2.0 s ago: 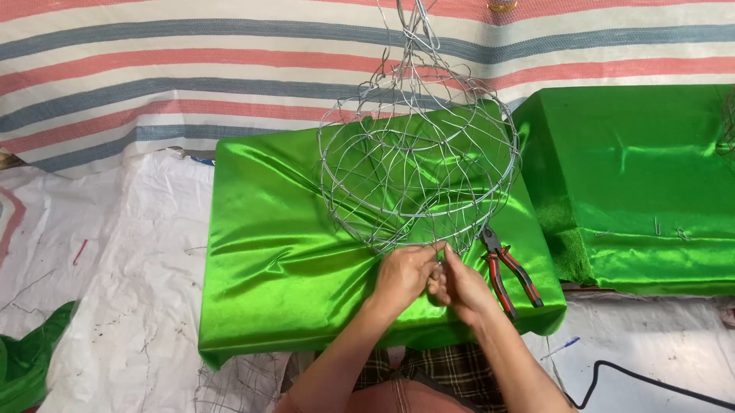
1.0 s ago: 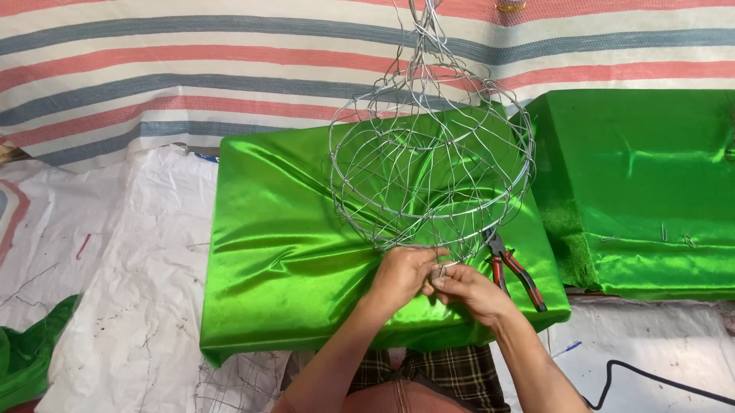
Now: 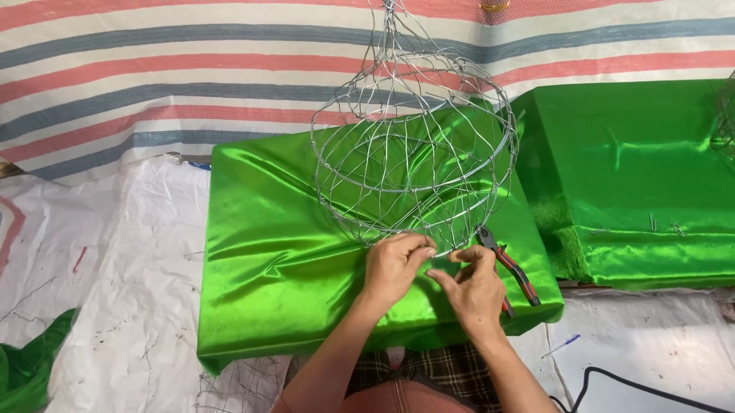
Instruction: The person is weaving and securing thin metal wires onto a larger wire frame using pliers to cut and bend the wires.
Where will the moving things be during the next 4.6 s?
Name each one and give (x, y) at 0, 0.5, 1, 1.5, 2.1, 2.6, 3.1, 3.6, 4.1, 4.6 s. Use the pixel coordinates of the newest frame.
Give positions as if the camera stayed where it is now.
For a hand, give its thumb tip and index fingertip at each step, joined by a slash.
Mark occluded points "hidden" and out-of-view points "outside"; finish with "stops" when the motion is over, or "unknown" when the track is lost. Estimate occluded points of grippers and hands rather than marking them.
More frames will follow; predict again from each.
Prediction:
silver wire basket frame: (413, 151) (415, 155) (411, 149) (406, 157) (409, 161) (409, 159) (409, 165) (406, 166) (404, 170) (406, 174)
red and black pliers: (501, 263) (501, 263) (501, 263) (501, 263) (501, 263) (494, 261) (517, 269) (440, 334) stops
left hand: (432, 252)/(434, 247) (428, 251)/(431, 246) (428, 243)/(428, 248) (424, 252)/(427, 248) (431, 260)/(432, 262) (425, 253)/(426, 259) (419, 257)/(419, 256) (419, 267)/(415, 275) (416, 270)/(420, 264) (418, 272)/(419, 273)
right hand: (428, 271)/(464, 253) (432, 269)/(448, 249) (426, 253)/(447, 234) (442, 259)/(424, 266) (432, 262)/(441, 272) (484, 276)/(499, 276) (523, 288)/(519, 293) (451, 385)/(418, 332) (455, 375)/(414, 324) (455, 375)/(411, 324)

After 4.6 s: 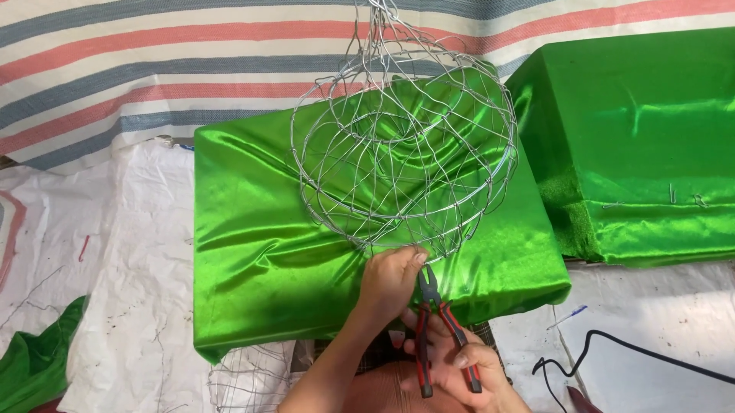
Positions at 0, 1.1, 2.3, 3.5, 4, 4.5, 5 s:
silver wire basket frame: (404, 151) (401, 153) (393, 155) (391, 157) (397, 158) stops
red and black pliers: (439, 325) (445, 330) (451, 330) (469, 320) (452, 311) stops
left hand: (420, 257)/(422, 258) (423, 263)/(416, 278) (419, 267)/(419, 270) (425, 269)/(424, 278) (427, 271)/(418, 285) (428, 270)/(429, 270) (427, 269)/(431, 267)
right hand: (460, 364)/(415, 311) (458, 342)/(448, 336) (471, 331)/(425, 310) (478, 367)/(467, 320) (457, 352)/(458, 309) (457, 356)/(456, 313) (455, 361)/(456, 318)

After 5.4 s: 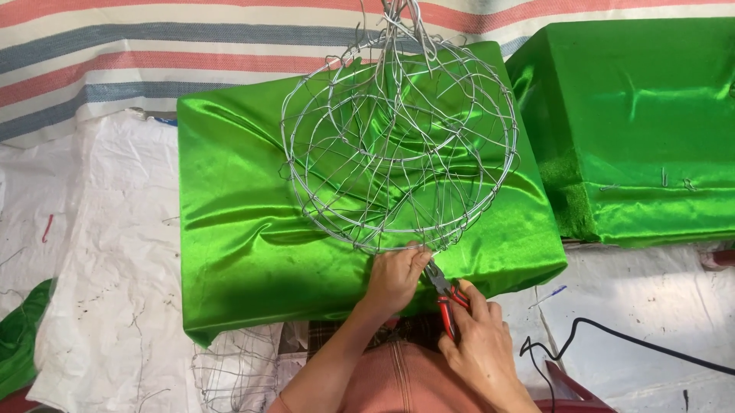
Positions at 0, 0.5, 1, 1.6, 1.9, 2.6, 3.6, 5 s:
silver wire basket frame: (400, 140) (398, 143) (394, 142) (390, 143) (387, 145) (395, 150) (395, 150) (385, 146)
red and black pliers: (449, 298) (451, 297) (450, 297) (448, 301) (454, 306) (436, 326) (429, 314) (432, 314)
left hand: (427, 252)/(424, 262) (428, 255)/(423, 263) (425, 252)/(423, 269) (426, 253)/(419, 269) (426, 252)/(429, 263) (424, 321)/(422, 293) (420, 304)/(404, 280) (409, 264)/(412, 238)
right hand: (448, 340)/(449, 302) (455, 329)/(460, 304) (453, 332)/(454, 302) (450, 329)/(449, 306) (456, 340)/(459, 328) (456, 366)/(439, 339) (442, 331)/(431, 328) (448, 323)/(432, 322)

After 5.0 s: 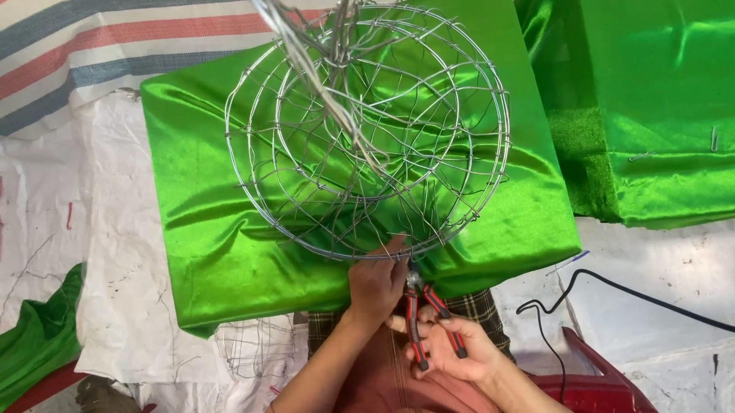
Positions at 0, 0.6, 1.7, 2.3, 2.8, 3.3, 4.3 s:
silver wire basket frame: (367, 128) (373, 130) (405, 126) (405, 126) (405, 130) (393, 125) (382, 109)
red and black pliers: (427, 312) (436, 316) (372, 325) (373, 312) (382, 307) (392, 324) (494, 221)
left hand: (401, 260)/(403, 233) (406, 259)/(408, 243) (414, 315)/(409, 286) (414, 296)/(398, 261) (418, 294)/(399, 256) (393, 271)/(392, 243) (394, 244)/(386, 212)
right hand: (444, 322)/(427, 321) (447, 352)/(432, 331) (452, 371)/(415, 349) (443, 331)/(434, 325) (451, 312)/(441, 326) (451, 352)/(431, 337) (507, 242)/(529, 229)

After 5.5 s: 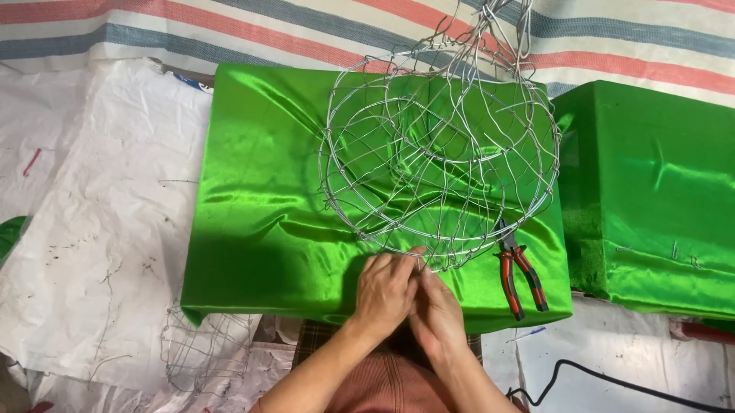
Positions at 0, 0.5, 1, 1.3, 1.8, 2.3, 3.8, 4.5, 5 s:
left hand: (411, 273)/(420, 248) (420, 265)/(422, 259) (423, 279)/(425, 262) (387, 267)/(389, 260) (379, 250)/(371, 224) (437, 264)/(439, 240) (466, 242)/(430, 234) (465, 235)/(445, 201) (443, 254)/(449, 225)
right hand: (426, 271)/(409, 262) (431, 268)/(422, 263) (439, 264)/(429, 259) (446, 262)/(426, 257) (427, 295)/(422, 275) (480, 283)/(487, 273) (489, 188)/(524, 149) (508, 242)/(512, 235) (467, 276)/(472, 262)

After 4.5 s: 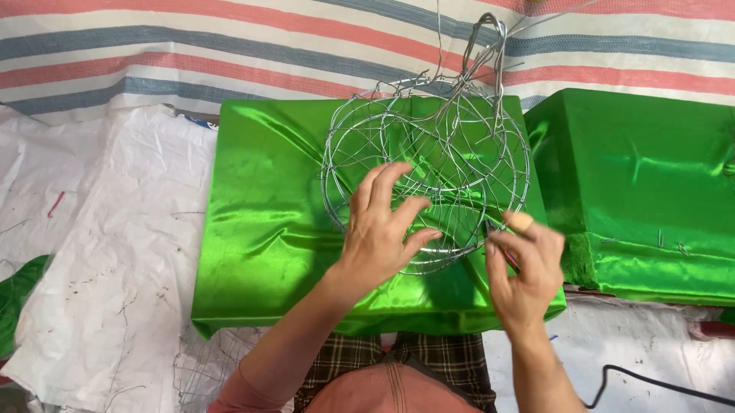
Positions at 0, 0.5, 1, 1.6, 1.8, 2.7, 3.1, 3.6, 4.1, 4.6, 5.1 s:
silver wire basket frame: (425, 172) (424, 168) (423, 166) (423, 165) (421, 166) (429, 149) (425, 165) (423, 168) (422, 168) (425, 175) (423, 178)
left hand: (444, 233)/(425, 204) (429, 255)/(432, 228) (434, 249)/(432, 230) (431, 245)/(427, 231) (431, 246)/(427, 233) (430, 196)/(435, 182) (428, 232)/(431, 217) (430, 253)/(421, 234) (430, 255)/(423, 236) (424, 260)/(428, 231) (425, 265)/(433, 260)
right hand: (487, 239)/(489, 232) (457, 276)/(460, 263) (441, 235)/(466, 220) (483, 228)/(512, 207) (457, 222)/(491, 199) (506, 244)/(506, 230) (465, 264)/(462, 254) (441, 270)/(432, 256) (433, 272)/(431, 260) (464, 256)/(469, 237) (426, 255)/(436, 227)

